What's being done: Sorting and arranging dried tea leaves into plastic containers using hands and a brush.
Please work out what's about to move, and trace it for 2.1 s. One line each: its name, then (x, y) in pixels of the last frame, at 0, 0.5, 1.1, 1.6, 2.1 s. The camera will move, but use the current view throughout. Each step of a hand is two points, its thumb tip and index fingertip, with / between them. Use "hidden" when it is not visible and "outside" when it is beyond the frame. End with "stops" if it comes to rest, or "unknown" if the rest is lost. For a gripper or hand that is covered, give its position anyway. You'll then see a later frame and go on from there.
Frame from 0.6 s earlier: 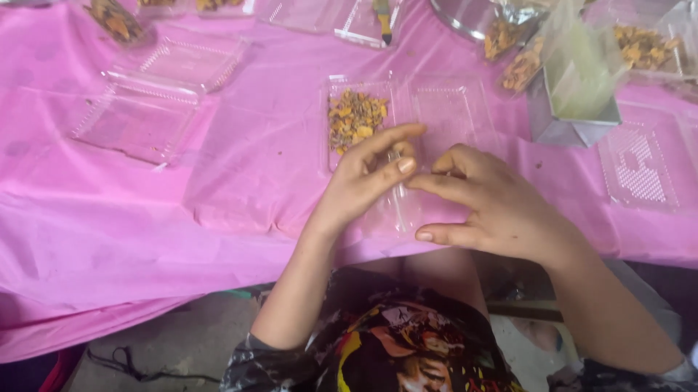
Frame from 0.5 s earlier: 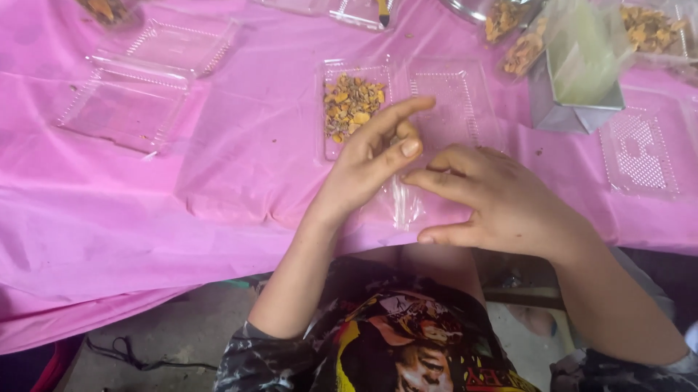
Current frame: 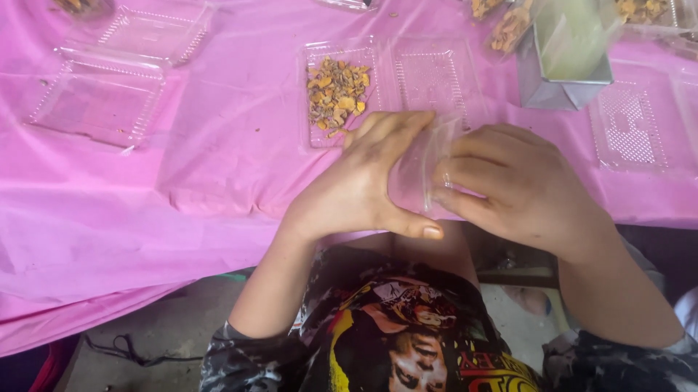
small clear plastic zip bag: (423, 166) (430, 153) (414, 153) (408, 171) (397, 181)
left hand: (436, 239)/(430, 118) (425, 235)/(422, 115) (389, 196)/(409, 126) (427, 237)/(412, 119) (425, 223)/(422, 134)
right hand: (438, 189)/(455, 184) (449, 161)/(451, 157) (463, 168)/(453, 157) (428, 196)/(418, 192) (422, 202)/(407, 196)

